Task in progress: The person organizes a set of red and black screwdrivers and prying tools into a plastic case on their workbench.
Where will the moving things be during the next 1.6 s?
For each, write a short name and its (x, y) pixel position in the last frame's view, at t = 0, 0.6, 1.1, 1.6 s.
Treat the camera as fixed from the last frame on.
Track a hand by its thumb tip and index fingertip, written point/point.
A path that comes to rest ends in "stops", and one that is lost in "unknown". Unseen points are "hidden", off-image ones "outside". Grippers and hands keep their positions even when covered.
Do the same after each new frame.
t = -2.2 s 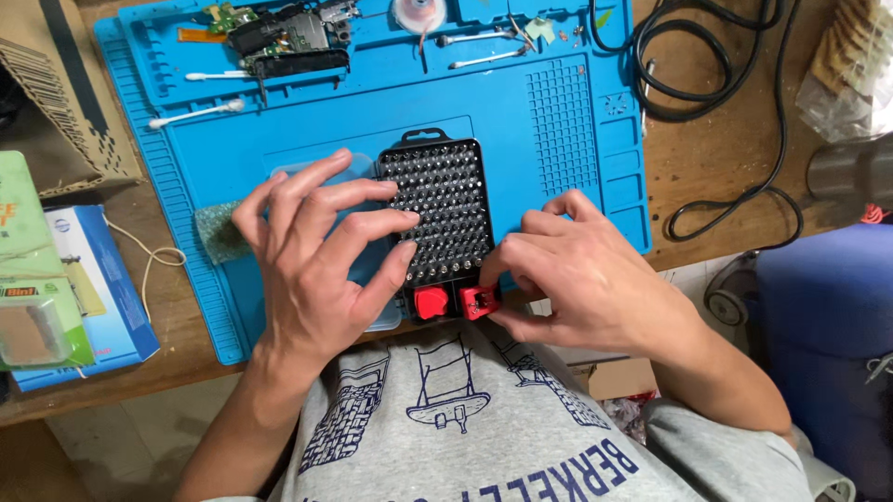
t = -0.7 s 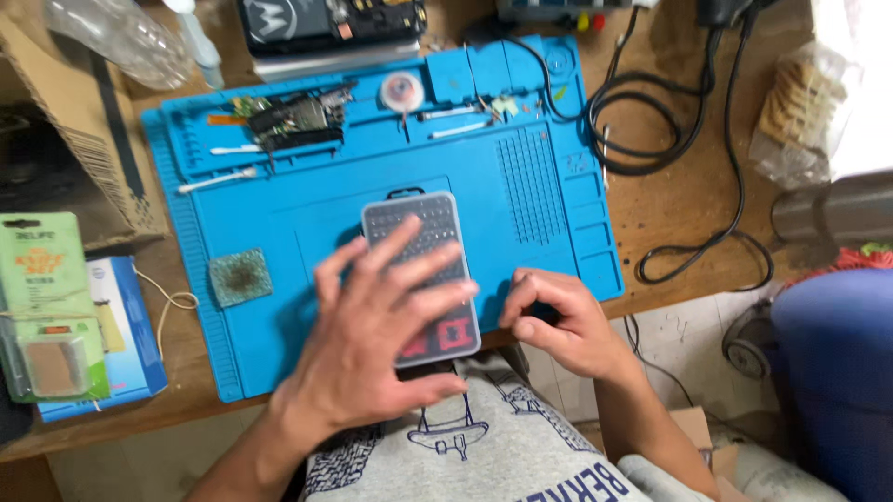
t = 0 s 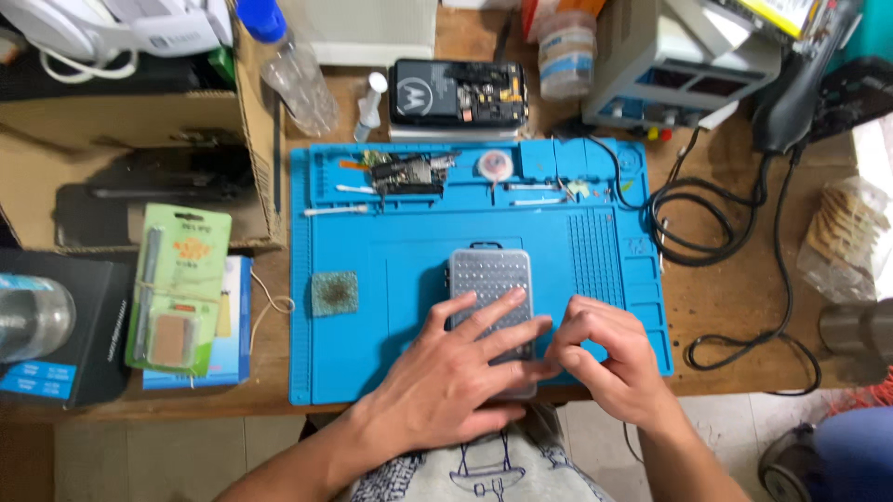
white cardboard box of supplies: (366, 31) (366, 31) outside outside
pink and white toothbrush: hidden hidden outside (377, 32)
left hand: (521, 412)/(555, 365) (442, 330)/(456, 317) (438, 303)/(447, 316) (438, 304)/(444, 317)
right hand: (562, 344)/(557, 354) outside (411, 4)/outside (422, 24)/(446, 28)

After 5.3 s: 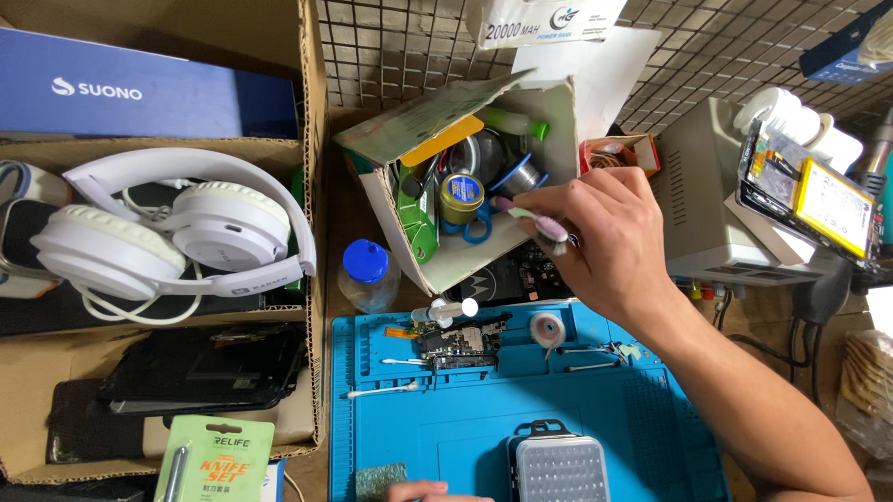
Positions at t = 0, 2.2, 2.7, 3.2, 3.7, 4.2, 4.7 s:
black tool case with clear lids: (558, 471) (558, 471) (558, 471) (558, 471) (558, 471) outside (552, 498)
black curved tweezers: hidden hidden hidden (556, 211) (821, 422) outside hidden
white cardboard box of supplies: (463, 179) (416, 130) (416, 130) (416, 130) (416, 130) hidden hidden
pink and white toothbrush: (536, 223) (392, 136) (392, 136) (392, 136) hidden hidden hidden
right hand: (526, 215)/(521, 205) (552, 208)/(536, 209) (553, 200)/(542, 205) (559, 203)/(561, 190) (832, 431)/(851, 421) outside/(649, 495) outside

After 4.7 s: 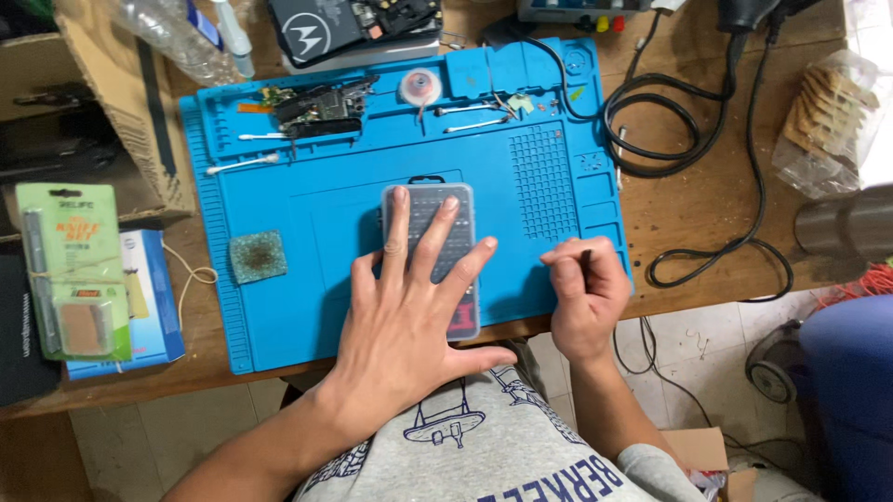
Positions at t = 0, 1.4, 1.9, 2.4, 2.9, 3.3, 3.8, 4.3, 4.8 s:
black tool case with clear lids: (430, 261) (406, 230) (424, 259) (429, 258) (414, 256) (414, 248) stops
black curved tweezers: hidden (473, 248) (487, 250) (486, 240) (518, 214) (500, 237) (415, 242) stops
left hand: (515, 361)/(493, 238) (338, 291)/(351, 225) (361, 307)/(368, 231) (450, 347)/(402, 235) (402, 364)/(344, 291) (318, 323)/(320, 316) (410, 283)/(406, 235) (418, 283)/(415, 227) (429, 290)/(417, 226)
right hand: (566, 255)/(551, 261) (457, 265)/(459, 238) (451, 268)/(475, 234) (453, 264)/(482, 210) (520, 221)/(526, 217) (513, 247)/(529, 246) (423, 279)/(438, 289) (420, 302)/(425, 268) (476, 255)/(494, 215)

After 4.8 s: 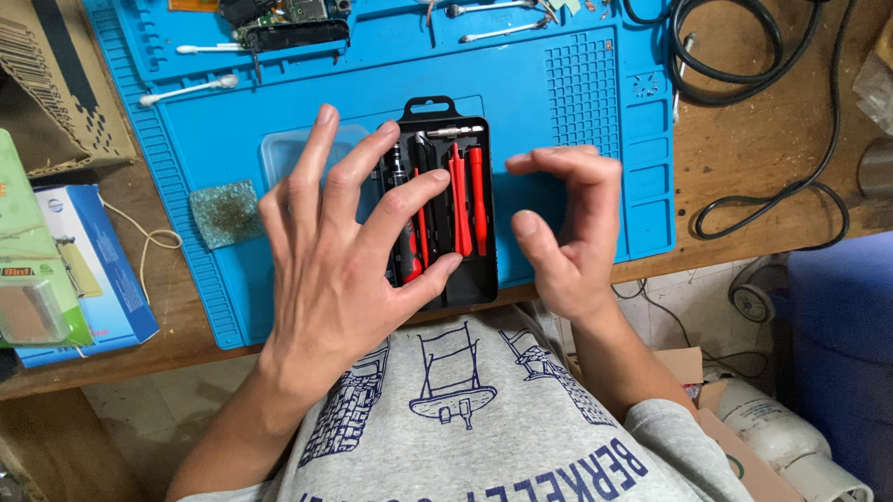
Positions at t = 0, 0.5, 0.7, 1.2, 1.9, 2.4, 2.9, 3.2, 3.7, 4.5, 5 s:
black curved tweezers: (434, 202) (439, 213) (437, 214) (442, 220) (443, 222) (443, 218) (441, 207) (441, 206) (442, 208) (444, 209) (450, 226)
left hand: (453, 254)/(441, 178) (457, 272)/(443, 167) (441, 260)/(444, 177) (434, 256)/(445, 203) (457, 267)/(450, 195) (447, 257)/(451, 182) (451, 249)/(445, 166) (450, 247)/(440, 167) (452, 245)/(441, 169) (451, 235)/(439, 220) (463, 282)/(465, 296)
right hand: (521, 220)/(540, 163) (504, 215)/(507, 176) (503, 217)/(506, 181) (499, 215)/(499, 187) (489, 214)/(489, 192) stops

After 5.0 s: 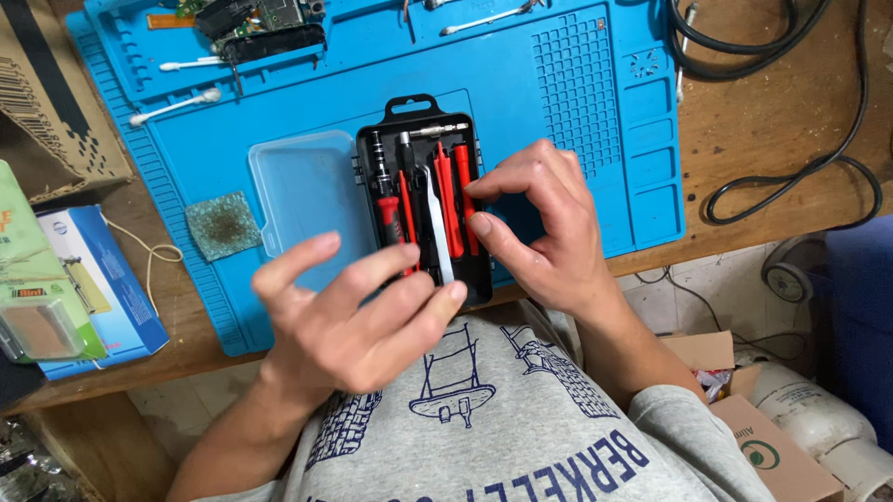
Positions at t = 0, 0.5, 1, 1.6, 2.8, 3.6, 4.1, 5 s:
black curved tweezers: (438, 226) (457, 174) (429, 122) (425, 161) (432, 201) (431, 198) (430, 209) (425, 209)
left hand: (449, 285)/(453, 298) (461, 295)/(471, 301) (453, 258)/(409, 195) (446, 241)/(415, 188) (443, 242)/(411, 198) (422, 234)/(431, 219) (415, 234)/(427, 207) (430, 250)/(429, 229)
right hand: (474, 213)/(474, 193) (452, 197)/(458, 192) (419, 88)/(456, 104) (408, 101)/(416, 43) (422, 156)/(424, 116) (412, 163)/(429, 116) (430, 161)/(428, 127) (424, 182)/(432, 156)

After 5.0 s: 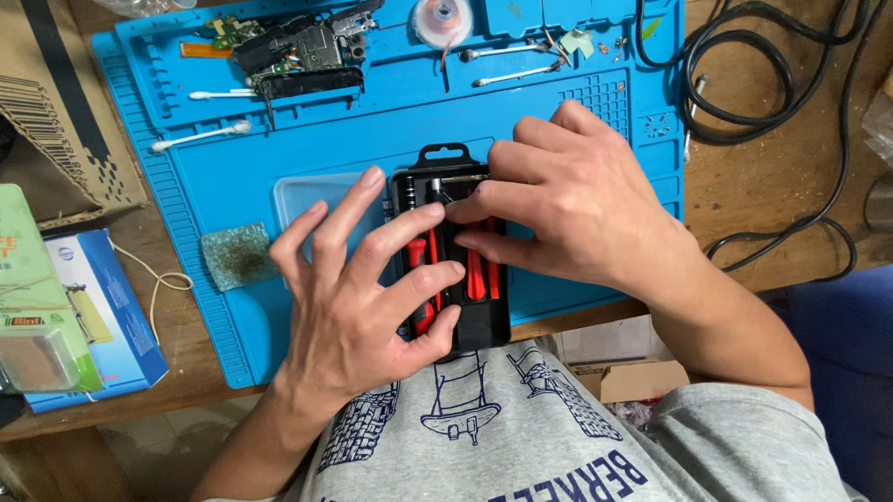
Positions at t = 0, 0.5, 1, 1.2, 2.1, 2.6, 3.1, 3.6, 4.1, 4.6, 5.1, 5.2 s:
black tool case with clear lids: (451, 258) (451, 258) (451, 258) (451, 258) (451, 258) (451, 258) (449, 285) (457, 277) (458, 273) (458, 273) (476, 268) (490, 245)
left hand: (452, 295)/(453, 275) (453, 305)/(460, 255) (456, 313)/(458, 242) (463, 305)/(453, 245) (443, 338)/(407, 224) (347, 354)/(269, 219) (315, 386)/(252, 260) (428, 406)/(434, 319) (401, 332)/(401, 302) (409, 301)/(378, 318) (449, 368)/(429, 281) (470, 367)/(448, 283)
right hand: (451, 229)/(460, 204) (545, 116)/(509, 129) (480, 208)/(492, 168) (484, 204)/(497, 164) (484, 222)/(486, 179) (538, 258)/(536, 234) (543, 266)/(537, 256) (544, 289)/(529, 257) (527, 306)/(512, 256) (534, 348)/(514, 248) (517, 348)/(522, 258) (546, 322)/(551, 240)

